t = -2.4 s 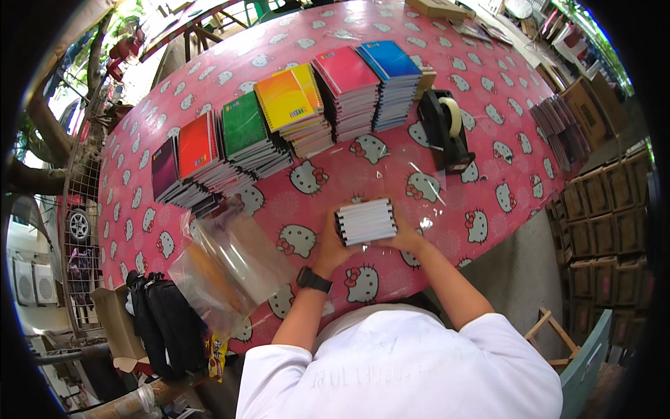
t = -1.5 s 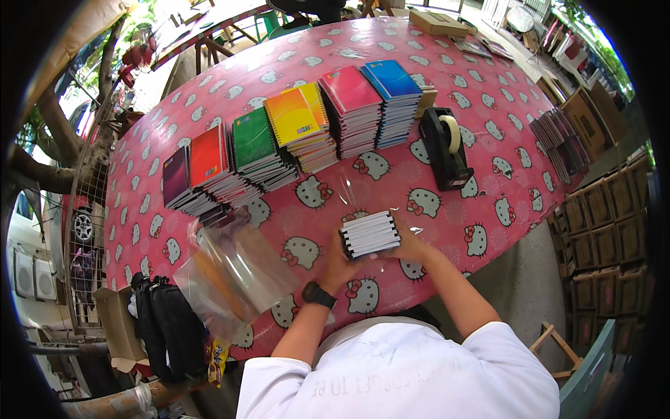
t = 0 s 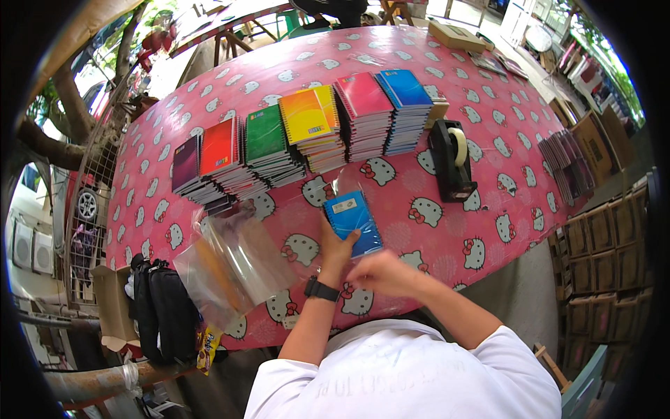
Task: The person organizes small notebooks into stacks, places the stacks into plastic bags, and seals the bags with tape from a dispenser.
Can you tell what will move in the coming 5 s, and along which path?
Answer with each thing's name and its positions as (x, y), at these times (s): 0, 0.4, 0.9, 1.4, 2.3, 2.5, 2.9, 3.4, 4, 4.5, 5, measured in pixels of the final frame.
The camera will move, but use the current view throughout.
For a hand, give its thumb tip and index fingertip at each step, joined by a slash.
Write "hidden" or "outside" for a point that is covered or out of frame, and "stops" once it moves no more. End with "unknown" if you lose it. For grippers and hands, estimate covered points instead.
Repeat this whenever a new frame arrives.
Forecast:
clear plastic wrapping sheet: (361, 227) (361, 227) (361, 227) (361, 227) (361, 227) (339, 234) (342, 236) (338, 237) (365, 217) (361, 211) (357, 208)
left hand: (358, 230)/(332, 205) (350, 218)/(333, 204) (338, 224)/(338, 219) (355, 220)/(337, 208) (327, 232)/(309, 218) (309, 236)/(290, 224) (334, 236)/(313, 212) (310, 240)/(306, 232) (344, 244)/(337, 227) (355, 263)/(354, 241) (349, 233)/(336, 204)
right hand: (362, 269)/(356, 263) (357, 224)/(355, 194) (364, 233)/(360, 200) (359, 232)/(368, 201) (360, 237)/(356, 207) (357, 236)/(352, 204) (340, 217)/(356, 212) (352, 223)/(354, 213) (343, 209)/(350, 211) (351, 211)/(357, 216) (381, 238)/(360, 204)

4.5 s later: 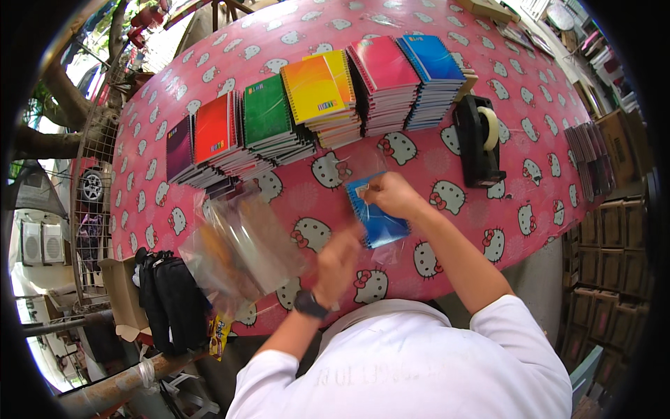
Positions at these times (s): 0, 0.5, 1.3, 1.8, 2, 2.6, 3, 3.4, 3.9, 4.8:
bundle of small spiral notebooks: (377, 212) (373, 210) (375, 210) (378, 210) (379, 210) (375, 210) (363, 202) (365, 218) (367, 230) (367, 220)
clear plastic wrapping sheet: (376, 211) (373, 208) (375, 209) (378, 209) (379, 209) (375, 210) (363, 201) (365, 216) (367, 225) (367, 218)
left hand: (366, 252)/(365, 227) (360, 219)/(346, 187) (377, 219)/(371, 184) unknown
right hand: (363, 195)/(370, 199) (395, 223)/(372, 187) (377, 240)/(387, 175) (493, 163)/(502, 154) (481, 184)/(486, 182) (420, 218)/(429, 206) (403, 237)/(395, 198) (381, 238)/(379, 190) (427, 190)/(421, 179) (401, 261)/(370, 238)

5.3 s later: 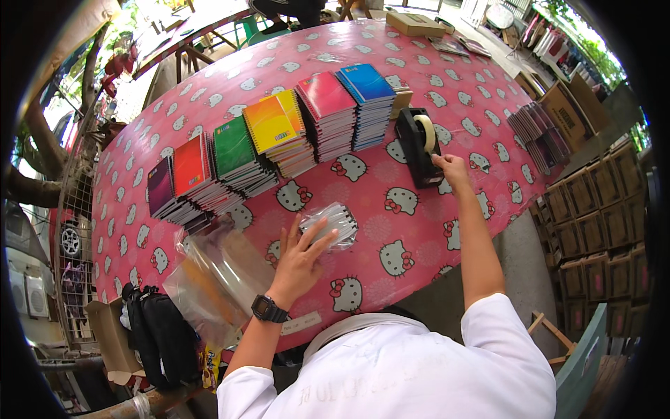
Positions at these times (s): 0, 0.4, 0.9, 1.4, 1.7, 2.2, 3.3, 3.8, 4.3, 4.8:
left hand: (311, 262)/(334, 234) (309, 261)/(332, 234) (320, 269)/(321, 225) (297, 223)/(285, 199) (324, 252)/(324, 236) (326, 252)/(321, 224) (345, 265)/(334, 227) (342, 266)/(338, 229) (342, 261)/(337, 224) (334, 262)/(325, 210)
right hand: (433, 154)/(434, 160) (390, 196)/(389, 205) (351, 221)/(366, 198) (349, 216)/(348, 208) (331, 239)/(330, 229) (341, 248)/(330, 221) (443, 159)/(446, 156) (433, 182)/(431, 184) (317, 228)/(337, 209) (368, 221)/(373, 225)

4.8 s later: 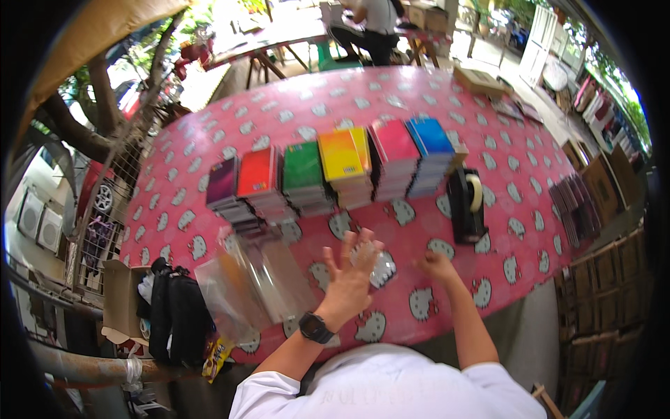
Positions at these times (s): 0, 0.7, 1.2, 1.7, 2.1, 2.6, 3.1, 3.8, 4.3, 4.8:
clear plastic wrapping sheet: (372, 267) (383, 266) (387, 264) (381, 264) (377, 263) (378, 264) (379, 263) (382, 262) (379, 263) (385, 260)
left hand: (370, 293)/(377, 244) (375, 268)/(365, 232) (376, 282)/(379, 273) (377, 293)/(368, 286) (384, 295)/(385, 259) (348, 304)/(368, 276) (362, 306)/(385, 275) (366, 300)/(384, 273) (368, 301)/(384, 274) (373, 302)/(382, 270)
right hand: (408, 264)/(411, 269) (393, 271)/(394, 238) (422, 266)/(417, 256) (411, 295)/(396, 277) (406, 291)/(388, 280) (408, 297)/(380, 285) (404, 296)/(378, 282) (476, 218)/(478, 220) (421, 246)/(420, 253) (411, 269)/(420, 252)

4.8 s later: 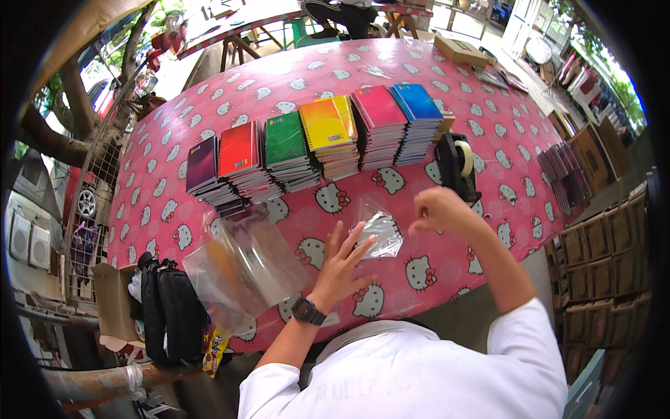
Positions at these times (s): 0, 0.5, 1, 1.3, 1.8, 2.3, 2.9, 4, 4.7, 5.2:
bundle of small spiral notebooks: (377, 235) (376, 241) (377, 239) (379, 239) (373, 240) (377, 245) (376, 244) (374, 247) stops
clear plastic wrapping sheet: (377, 230) (375, 235) (376, 234) (379, 236) (373, 238) (377, 243) (376, 243) (374, 247) stops
left hand: (368, 275)/(375, 241) (380, 268)/(348, 219) (373, 237)/(369, 224) (371, 242)/(356, 207) (373, 249)/(374, 234) (380, 259)/(358, 223) (367, 251)/(372, 239) (371, 247)/(370, 230) (374, 284)/(379, 250) (376, 283)/(384, 250)
right hand: (405, 239)/(413, 220) (385, 221)/(384, 220) (390, 226)/(389, 209) (389, 230)/(384, 216) (377, 252)/(382, 243) (379, 234)/(382, 222) (372, 263)/(380, 244) (376, 248)/(381, 226) (456, 189)/(455, 187) (465, 210)/(463, 213)

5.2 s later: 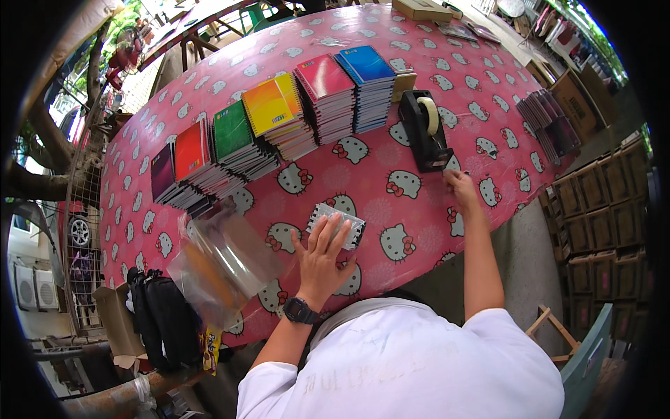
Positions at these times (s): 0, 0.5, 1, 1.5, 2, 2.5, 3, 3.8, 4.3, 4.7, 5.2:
bundle of small spiral notebooks: (336, 227) (336, 227) (345, 224) (432, 216) (555, 148) stops
clear plastic wrapping sheet: (336, 227) (336, 227) (345, 224) (432, 216) (555, 148) stops
clear plastic wrapping sheet: hidden hidden hidden hidden hidden hidden (225, 275) (242, 246) (298, 219) (312, 224) (324, 231)
left hand: (350, 260)/(350, 225) (350, 258)/(348, 220) (354, 241)/(336, 203) (424, 222)/(413, 215) (449, 222)/(449, 208) (427, 208)/(426, 202) (201, 321)/(198, 317) (233, 239)/(226, 233) (272, 249)/(272, 252) (278, 226)/(263, 211) (319, 249)/(295, 219)
right hand: (440, 171)/(439, 174) (336, 218)/(352, 199) (370, 232)/(369, 200) (417, 250)/(447, 211) (547, 165)/(559, 150) (492, 142)/(491, 134) (218, 295)/(211, 288) (254, 257)/(242, 243) (350, 206)/(343, 202) (337, 231)/(327, 217) (344, 216)/(340, 194)

